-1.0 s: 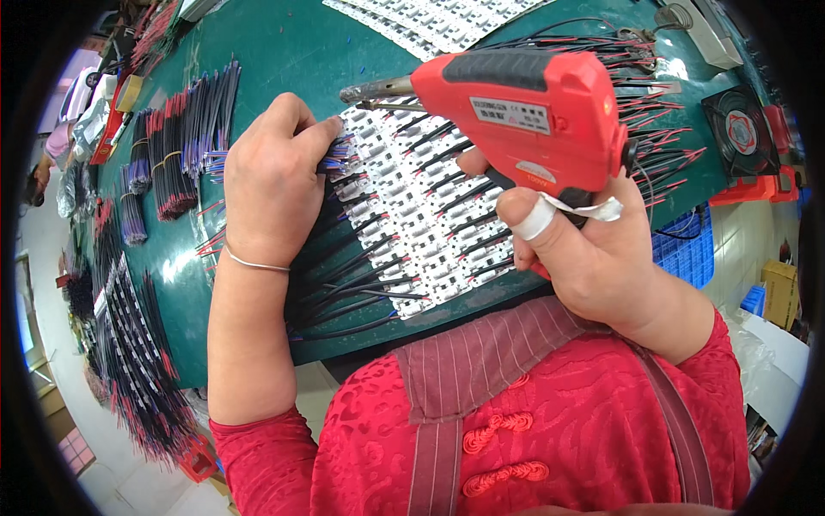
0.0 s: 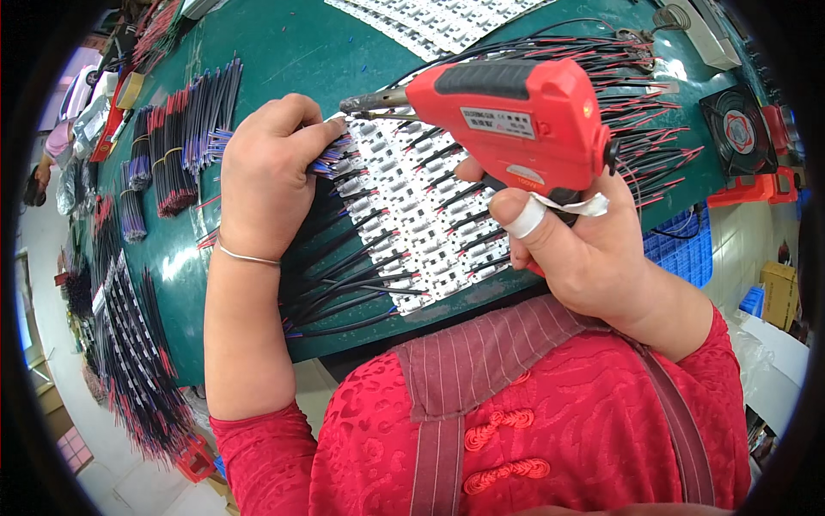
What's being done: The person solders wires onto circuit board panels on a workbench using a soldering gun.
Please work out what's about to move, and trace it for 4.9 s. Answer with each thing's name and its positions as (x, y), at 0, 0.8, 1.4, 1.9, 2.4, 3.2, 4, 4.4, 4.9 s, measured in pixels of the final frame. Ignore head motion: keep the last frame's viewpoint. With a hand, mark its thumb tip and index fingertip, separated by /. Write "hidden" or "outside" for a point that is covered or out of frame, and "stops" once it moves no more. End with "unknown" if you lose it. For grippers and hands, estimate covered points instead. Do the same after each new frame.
red soldering gun: (516, 123) (507, 128) (528, 120) (568, 130) (570, 139) (540, 145) (524, 146) (515, 152) (513, 152)
bunch of black wires with blue tips: (325, 157) (332, 159) (334, 158) (289, 171) (311, 166) (331, 173) stops
left hand: (316, 143)/(339, 125) (324, 140)/(338, 127) (310, 146)/(341, 119) (283, 153)/(321, 110) (286, 167)/(328, 110) (317, 161)/(341, 141) (322, 157)/(341, 140) (326, 153)/(337, 143) (310, 156)/(341, 137)
right hand: (504, 193)/(487, 151) (487, 205)/(481, 162) (511, 195)/(496, 142) (536, 213)/(526, 163) (541, 222)/(527, 169) (516, 228)/(506, 178) (502, 231)/(497, 189) (498, 238)/(492, 181) (493, 243)/(492, 177)

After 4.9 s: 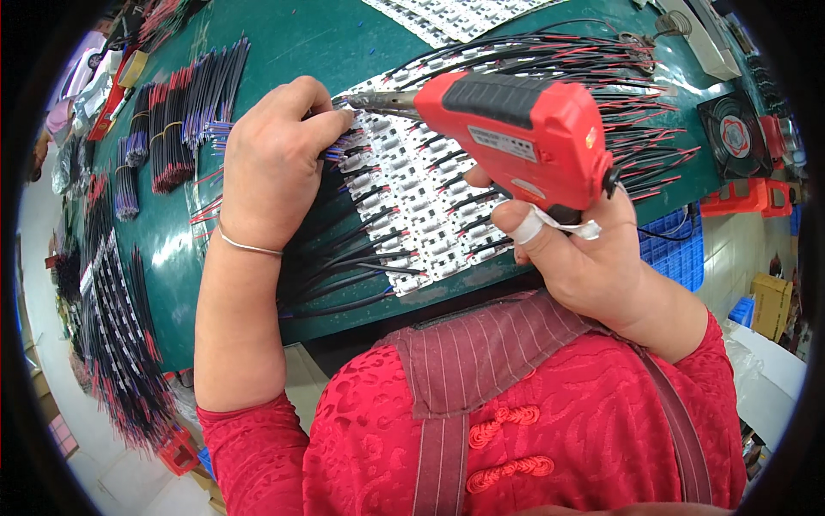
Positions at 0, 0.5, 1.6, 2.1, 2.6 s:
red soldering gun: (518, 132) (513, 139) (532, 137) (529, 137) (550, 131)
right hand: (496, 219)/(496, 156) (495, 232)/(500, 149) (510, 215)/(506, 179) (507, 221)/(503, 184) (525, 205)/(517, 163)

